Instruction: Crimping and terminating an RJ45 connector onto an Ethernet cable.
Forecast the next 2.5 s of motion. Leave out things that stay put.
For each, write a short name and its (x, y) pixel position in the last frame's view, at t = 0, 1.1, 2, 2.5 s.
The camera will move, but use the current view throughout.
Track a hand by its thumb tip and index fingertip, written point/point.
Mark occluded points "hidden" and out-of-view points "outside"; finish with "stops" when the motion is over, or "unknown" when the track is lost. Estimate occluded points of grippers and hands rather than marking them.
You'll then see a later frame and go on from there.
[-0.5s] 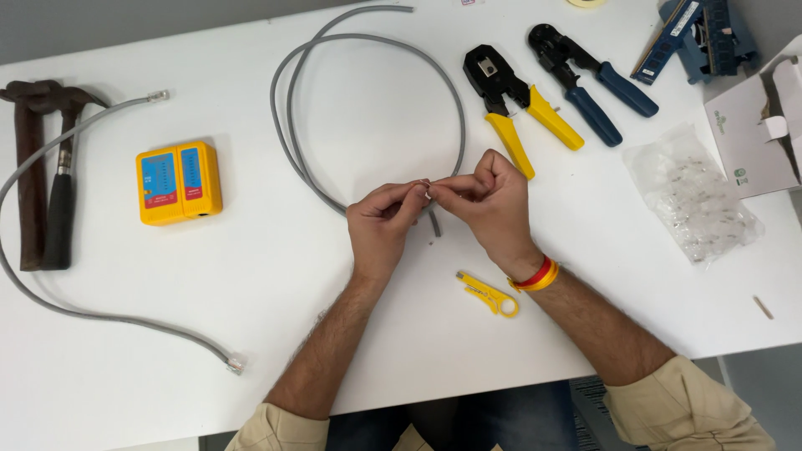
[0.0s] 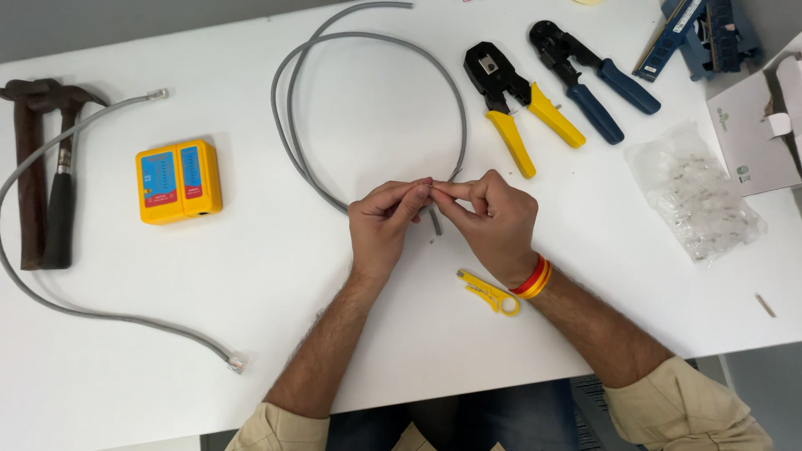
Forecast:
right hand: (438, 188)/(479, 206) (431, 199)/(422, 208) (438, 191)/(434, 188) (434, 190)/(431, 184)

